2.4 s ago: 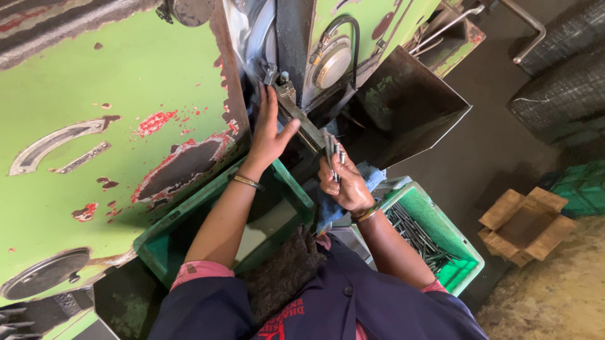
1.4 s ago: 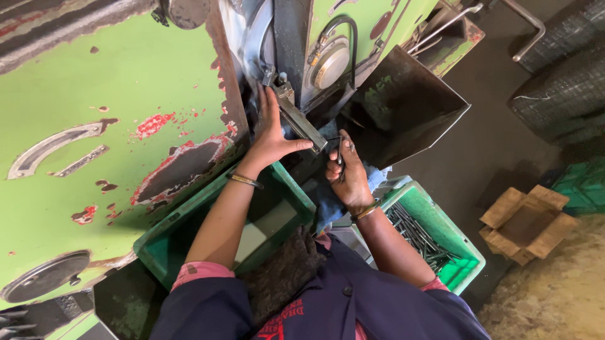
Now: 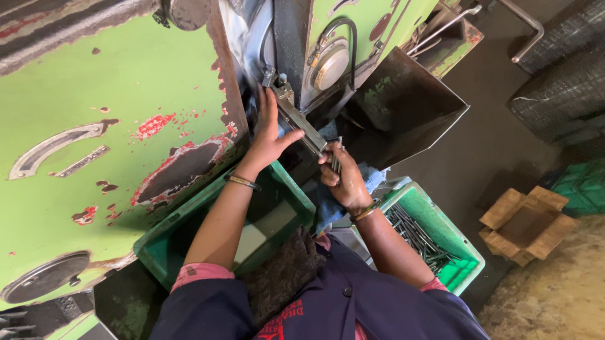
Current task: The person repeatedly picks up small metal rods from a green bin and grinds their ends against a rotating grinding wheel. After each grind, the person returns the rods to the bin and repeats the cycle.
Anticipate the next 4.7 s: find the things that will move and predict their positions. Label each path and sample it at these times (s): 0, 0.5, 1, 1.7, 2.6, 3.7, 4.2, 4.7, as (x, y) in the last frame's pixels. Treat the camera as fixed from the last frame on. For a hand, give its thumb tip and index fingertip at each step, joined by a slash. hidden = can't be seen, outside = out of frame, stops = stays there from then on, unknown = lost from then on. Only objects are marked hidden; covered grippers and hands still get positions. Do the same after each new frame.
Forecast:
left hand: (303, 132)/(266, 87) (309, 146)/(265, 86) (296, 125)/(267, 87) (310, 146)/(265, 87) (302, 132)/(266, 86) (303, 132)/(268, 86) (312, 149)/(267, 87) (299, 128)/(268, 87)
right hand: (341, 144)/(329, 149) (349, 143)/(339, 135) (351, 145)/(346, 137) (336, 148)/(321, 135) (345, 143)/(331, 137) (336, 147)/(330, 149) (343, 144)/(336, 132) (351, 142)/(335, 143)

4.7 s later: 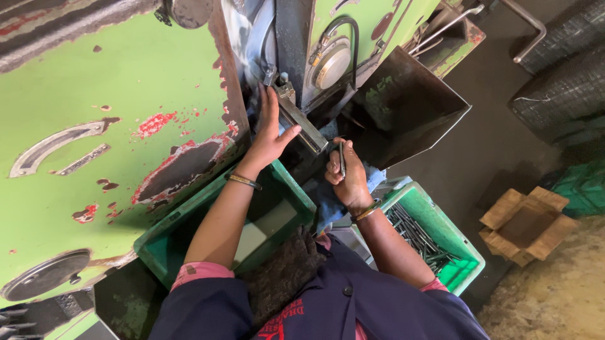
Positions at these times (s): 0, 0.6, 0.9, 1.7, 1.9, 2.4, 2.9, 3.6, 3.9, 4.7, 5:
bunch of metal rods: (341, 161) (333, 161) (333, 165) (337, 160) (336, 161) (315, 150) hidden hidden hidden hidden hidden
left hand: (299, 127)/(269, 86) (303, 134)/(268, 85) (307, 137)/(268, 86) (303, 132)/(269, 84) (299, 126)/(269, 84) (295, 117)/(269, 83) (297, 125)/(268, 87) (301, 131)/(268, 86) (295, 123)/(268, 85) (289, 121)/(268, 91) (287, 129)/(267, 96)
right hand: (351, 141)/(335, 142) (336, 150)/(333, 157) (337, 146)/(330, 155) (344, 142)/(336, 135) (347, 142)/(337, 142) (335, 147)/(331, 153) (339, 145)/(328, 153) (339, 144)/(329, 153) (338, 144)/(329, 153) (355, 159)/(343, 162) (403, 210)/(395, 207)

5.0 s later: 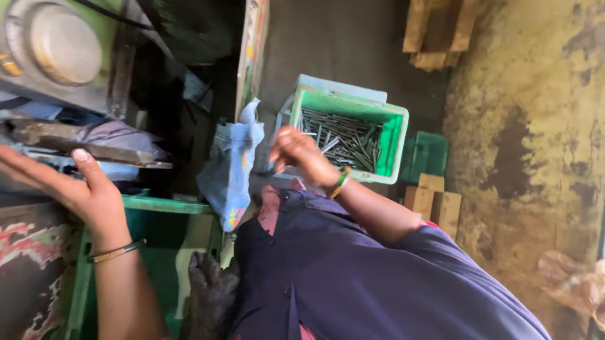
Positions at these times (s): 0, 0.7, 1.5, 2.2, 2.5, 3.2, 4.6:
bunch of metal rods: hidden hidden hidden hidden (335, 142) (333, 150) (197, 155)
left hand: (87, 163)/(11, 155) (305, 145)/(321, 133) (296, 139)/(303, 134) (294, 140)/(300, 136) (292, 140)/(300, 135) (305, 138)/(315, 131) (135, 152)/(27, 138)
right hand: (287, 139)/(280, 140) (343, 154)/(347, 138) (346, 183)/(342, 148) (341, 152)/(339, 142) (325, 153)/(326, 155) (325, 149)/(325, 148) (186, 148)/(181, 146)

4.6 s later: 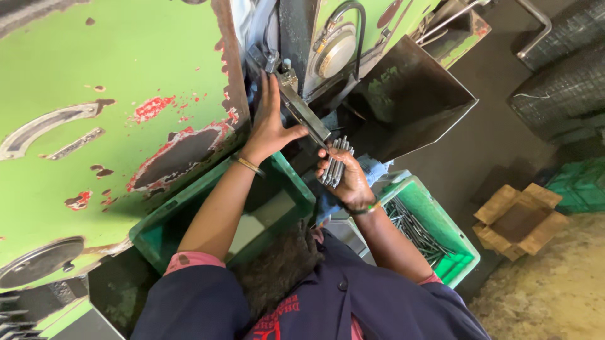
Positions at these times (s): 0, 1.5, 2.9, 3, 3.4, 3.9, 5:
left hand: (309, 130)/(270, 75) (312, 136)/(271, 74) (298, 114)/(272, 75) (297, 112)/(274, 75) (311, 135)/(269, 74) (305, 129)/(271, 75) (298, 111)/(273, 72)
right hand: (335, 153)/(330, 148) (337, 151)/(335, 149) (339, 144)/(339, 147) (338, 144)/(337, 149) (335, 149)/(330, 146) (337, 145)/(332, 145) (343, 159)/(331, 133)

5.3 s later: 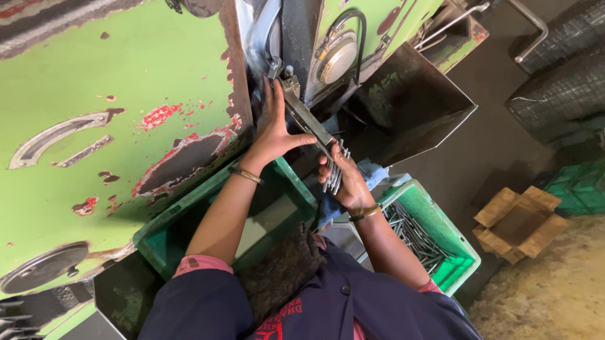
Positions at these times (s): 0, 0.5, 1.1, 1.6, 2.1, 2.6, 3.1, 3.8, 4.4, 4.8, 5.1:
bunch of metal rods: (336, 169) (340, 159) (344, 159) (338, 166) (338, 161) (342, 170) (342, 169) (340, 170) (340, 162) (347, 161) (341, 160)
left hand: (314, 141)/(272, 79) (300, 112)/(274, 74) (305, 124)/(275, 77) (308, 124)/(273, 75) (309, 129)/(273, 78) (315, 141)/(272, 77) (304, 121)/(274, 78) (313, 135)/(274, 76) (304, 116)/(276, 77) (309, 128)/(275, 77) (303, 120)/(276, 79)
right hand: (339, 147)/(328, 141) (344, 149)/(343, 134) (351, 142)/(343, 135) (342, 156)/(332, 139) (345, 141)/(337, 136) (338, 152)/(332, 134) (339, 150)/(333, 140) (338, 150)/(336, 152) (342, 149)/(340, 139) (351, 144)/(345, 139) (347, 145)/(343, 142)

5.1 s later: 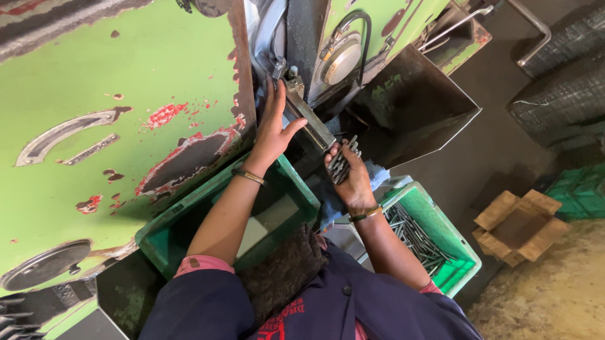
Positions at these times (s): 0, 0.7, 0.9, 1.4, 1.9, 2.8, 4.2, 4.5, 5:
left hand: (305, 120)/(278, 79) (320, 147)/(276, 79) (320, 148)/(276, 80) (306, 121)/(275, 81) (309, 124)/(278, 77) (311, 126)/(277, 79) (315, 132)/(276, 78) (316, 138)/(275, 78) (316, 143)/(275, 82)
right hand: (348, 145)/(344, 142) (337, 151)/(335, 150) (337, 146)/(334, 146) (344, 146)/(337, 142) (339, 155)/(335, 140) (345, 145)/(335, 150) (344, 151)/(333, 141) (346, 143)/(331, 149) (343, 147)/(334, 134)

